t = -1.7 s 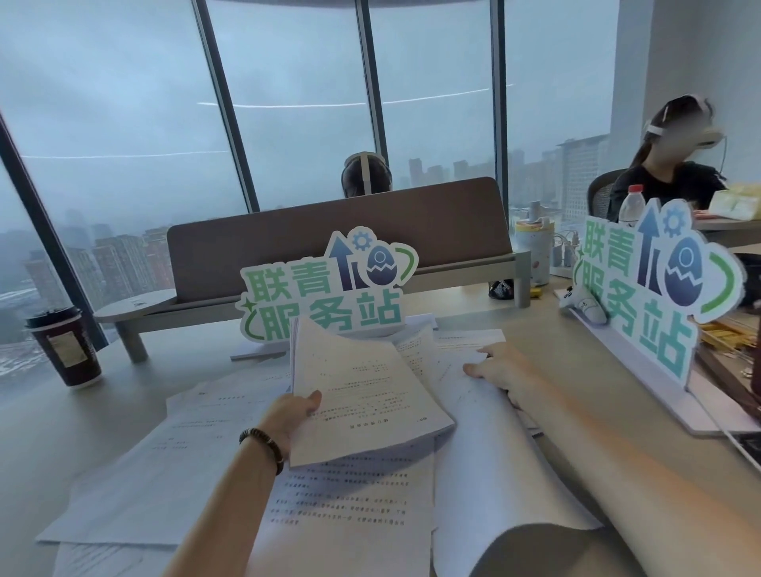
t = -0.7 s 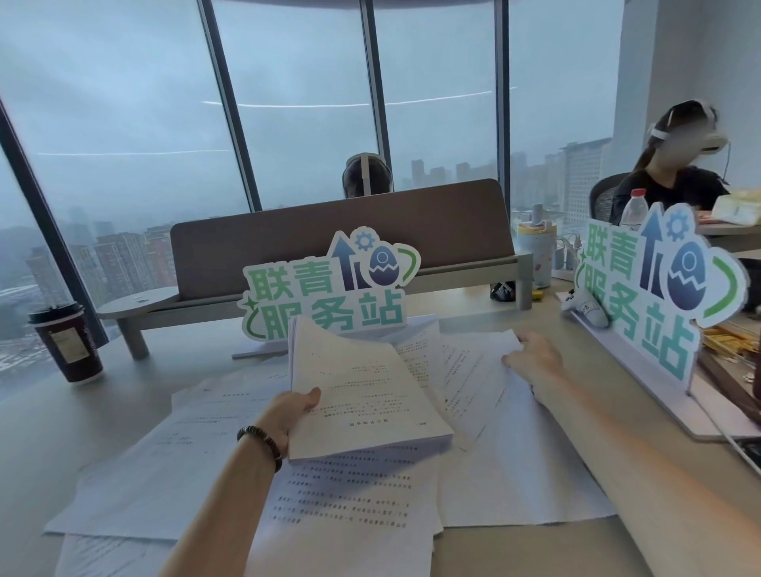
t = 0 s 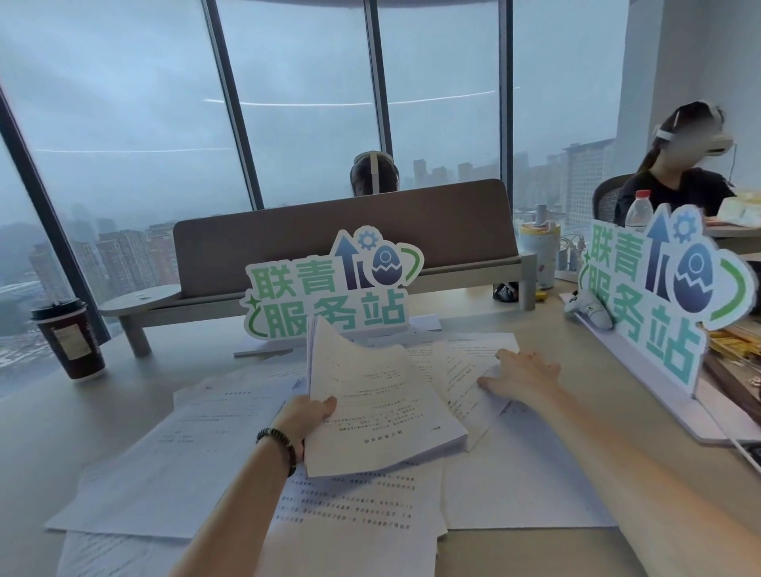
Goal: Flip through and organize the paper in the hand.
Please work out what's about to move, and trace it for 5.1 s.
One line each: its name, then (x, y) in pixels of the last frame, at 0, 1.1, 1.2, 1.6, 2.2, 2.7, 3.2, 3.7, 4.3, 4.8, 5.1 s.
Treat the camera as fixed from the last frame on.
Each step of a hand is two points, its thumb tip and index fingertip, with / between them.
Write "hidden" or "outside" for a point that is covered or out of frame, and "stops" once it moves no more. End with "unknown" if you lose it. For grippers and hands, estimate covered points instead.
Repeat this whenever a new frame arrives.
stack of printed papers: (375, 407) (376, 409) (376, 408) (377, 408) (368, 405) (369, 404) (369, 405) (369, 404) (369, 403) (372, 405) (337, 386)
densely printed paper sheet: (468, 383) (472, 386) (474, 386) (484, 394) (489, 408) (490, 408) (482, 406) (492, 406) (485, 397) (470, 335) (417, 307)
blank white paper sheet: (521, 466) (521, 466) (521, 466) (521, 466) (521, 466) (521, 466) (521, 466) (521, 466) (521, 486) (512, 378) (468, 395)
left hand: (336, 401)/(335, 408) (339, 402)/(339, 408) (338, 401)/(338, 408) (340, 401)/(337, 408) (329, 400)/(326, 407) (329, 401)/(329, 406) (330, 400)/(333, 403) (331, 400)/(332, 405) (332, 399)/(330, 405) (337, 395)/(338, 400) (342, 387)/(346, 391)
right hand: (477, 379)/(499, 363) (467, 366)/(481, 356) (476, 355)/(484, 351) (493, 375)/(504, 375) (518, 408)/(543, 395) (508, 379)/(529, 367) (498, 375)/(520, 366) (494, 354)/(515, 347) (492, 372)/(498, 373) (452, 281)/(451, 283) (458, 257)/(442, 257)

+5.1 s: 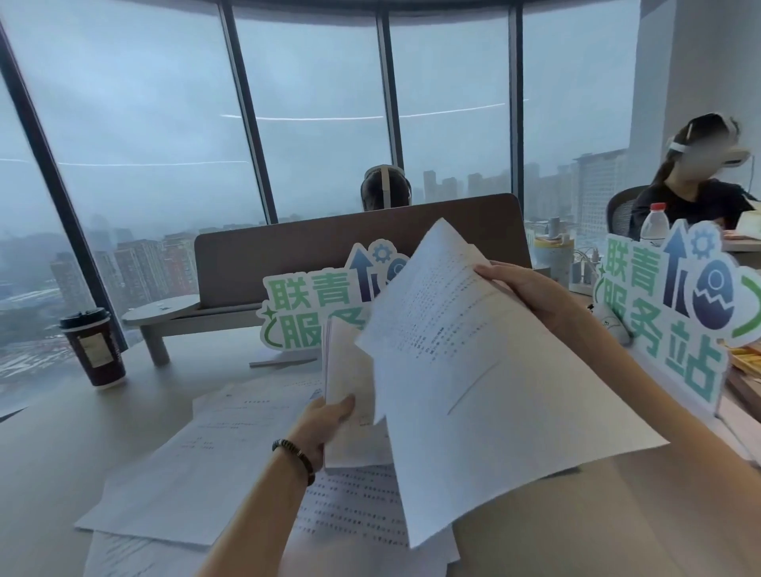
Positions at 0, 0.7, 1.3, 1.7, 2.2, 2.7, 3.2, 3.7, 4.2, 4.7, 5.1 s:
stack of printed papers: (353, 399) (340, 379) (342, 382) (375, 392) (408, 390) (415, 387) (410, 366) (396, 341) (390, 344) (367, 419) (381, 419)
densely printed paper sheet: (434, 321) (426, 382) (431, 384) (462, 367) (443, 362) (430, 379) (414, 363) (399, 341) (393, 344) hidden hidden
blank white paper sheet: (505, 416) (467, 473) (446, 454) (420, 407) (432, 430) hidden hidden hidden hidden hidden hidden
sheets with printed paragraphs: (357, 518) (357, 518) (357, 518) (357, 518) (357, 518) (357, 518) (357, 518) (357, 518) (357, 518) (357, 518) (389, 518)
left hand: (358, 399)/(362, 404) (359, 392)/(364, 390) (354, 390)/(354, 383) (373, 403)/(373, 395) (370, 387)/(380, 388) (370, 381)/(377, 378) (371, 386)/(375, 376) (368, 375)/(371, 364) (361, 368)/(368, 366) (326, 416)/(320, 430) (338, 412)/(338, 424)
right hand: (474, 272)/(458, 272) (461, 372)/(466, 384) (478, 371)/(478, 369) (493, 364)/(495, 360) (482, 373)/(485, 364) (466, 377)/(462, 373) (454, 359)/(462, 326) (440, 342)/(466, 293) (443, 359)/(447, 323) (449, 406)/(469, 416) (452, 411)/(463, 380)

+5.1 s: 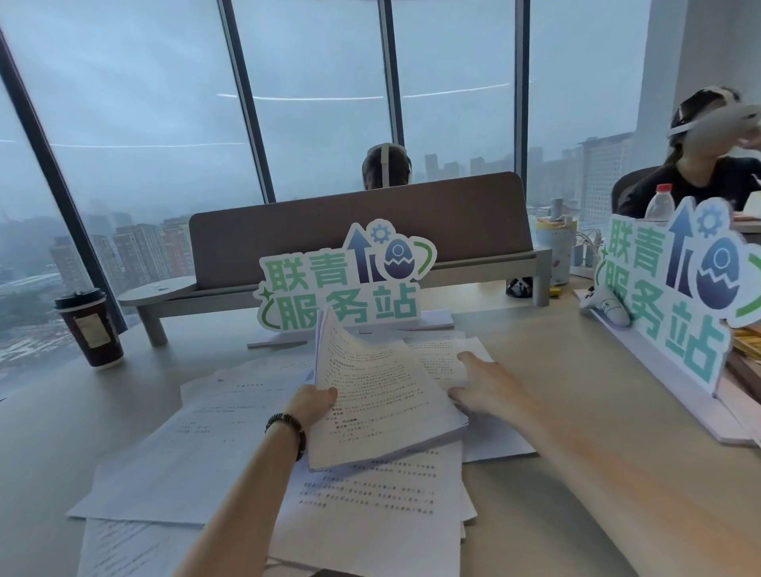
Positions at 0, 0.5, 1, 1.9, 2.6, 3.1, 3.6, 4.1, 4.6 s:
stack of printed papers: (378, 399) (383, 392) (369, 386) (374, 393) (374, 389) (381, 396) (375, 395) (346, 394) (401, 378)
sheets with printed paragraphs: (378, 490) (386, 482) (428, 453) (454, 415) (471, 405) (481, 402) (447, 340) (399, 318) (416, 376)
left hand: (335, 392)/(335, 404) (339, 386)/(344, 394) (327, 383)/(330, 390) (335, 386)/(336, 399) (333, 384)/(339, 391) (341, 390)/(346, 397) (343, 389)/(342, 399) (343, 384)/(348, 392) (359, 362)/(368, 365)
right hand: (449, 390)/(460, 361) (453, 384)/(467, 360) (477, 371)/(478, 363) (476, 349)/(483, 355) (487, 350)/(498, 355) (481, 350)/(487, 357) (438, 289)/(449, 296) (423, 242)/(428, 246) (466, 328)/(469, 338)

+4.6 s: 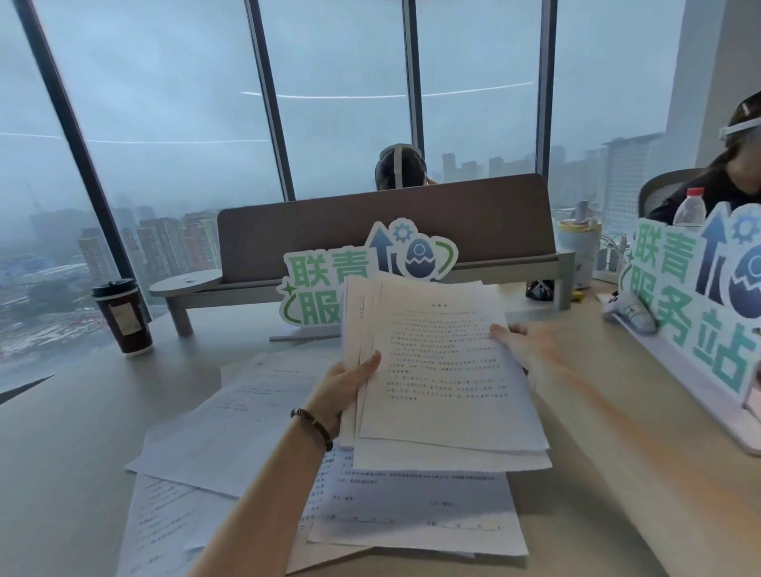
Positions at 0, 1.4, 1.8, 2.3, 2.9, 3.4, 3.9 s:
stack of printed papers: (422, 375) (415, 313) (415, 311) (407, 314) (417, 317) (418, 321) (405, 320)
sheets with printed paragraphs: (446, 371) (418, 318) (417, 316) (409, 318) (419, 319) (420, 323) (407, 321)
left hand: (381, 358)/(390, 361) (385, 345)/(388, 336) (383, 344)/(390, 335) (380, 344)/(386, 340) (384, 349)/(389, 343) (384, 344)/(393, 342) (376, 340)/(383, 337)
right hand: (487, 328)/(490, 339) (464, 314)/(474, 294) (451, 272)/(498, 232) (457, 321)/(475, 295) (446, 214)/(451, 182) (456, 295)/(458, 289) (458, 333)/(459, 304)

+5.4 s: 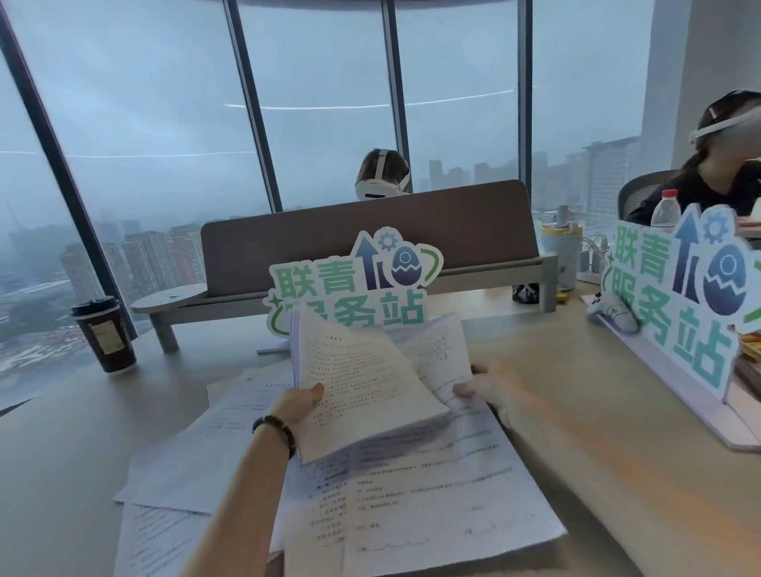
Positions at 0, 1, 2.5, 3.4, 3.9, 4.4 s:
stack of printed papers: (359, 383) (355, 395) (354, 379) (358, 363) (361, 354) (363, 352)
printed forms with signature lines: (446, 458) (468, 414) (470, 347) (450, 371) (441, 381) (447, 378)
contract sheet with bold headings: (319, 512) (368, 512) (395, 507) stops
left hand: (323, 386)/(317, 400) (316, 391)/(308, 402) (346, 373)/(352, 380) unknown
right hand: (451, 397)/(459, 378) (470, 370)/(477, 370) (465, 276)/(454, 288) unknown

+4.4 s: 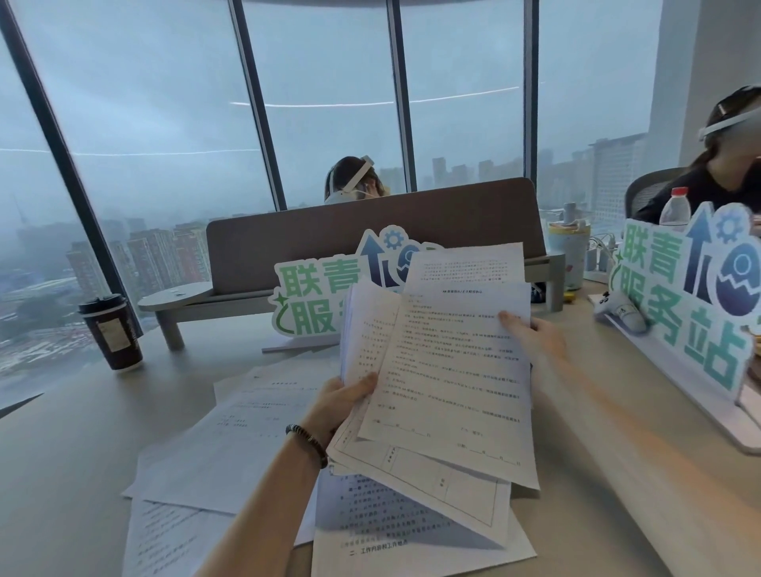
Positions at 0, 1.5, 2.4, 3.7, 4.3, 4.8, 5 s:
stack of printed papers: (369, 351) (405, 368) (405, 323) (412, 327) (400, 356) (382, 405) (384, 404)
printed forms with signature lines: (454, 378) (438, 376) (420, 305) (415, 327) (401, 356) hidden hidden
left hand: (377, 378)/(384, 386) (355, 350)/(372, 374) (372, 352)/(381, 346) (378, 357)/(388, 351) (356, 359)/(363, 363) (340, 395)/(334, 409) (346, 396)/(342, 411)
right hand: (500, 315)/(501, 324) (477, 344)/(480, 344) (462, 288)/(468, 262) (439, 289)/(460, 257) (437, 331)/(437, 324) (441, 397)/(453, 366) (448, 399)/(460, 372)

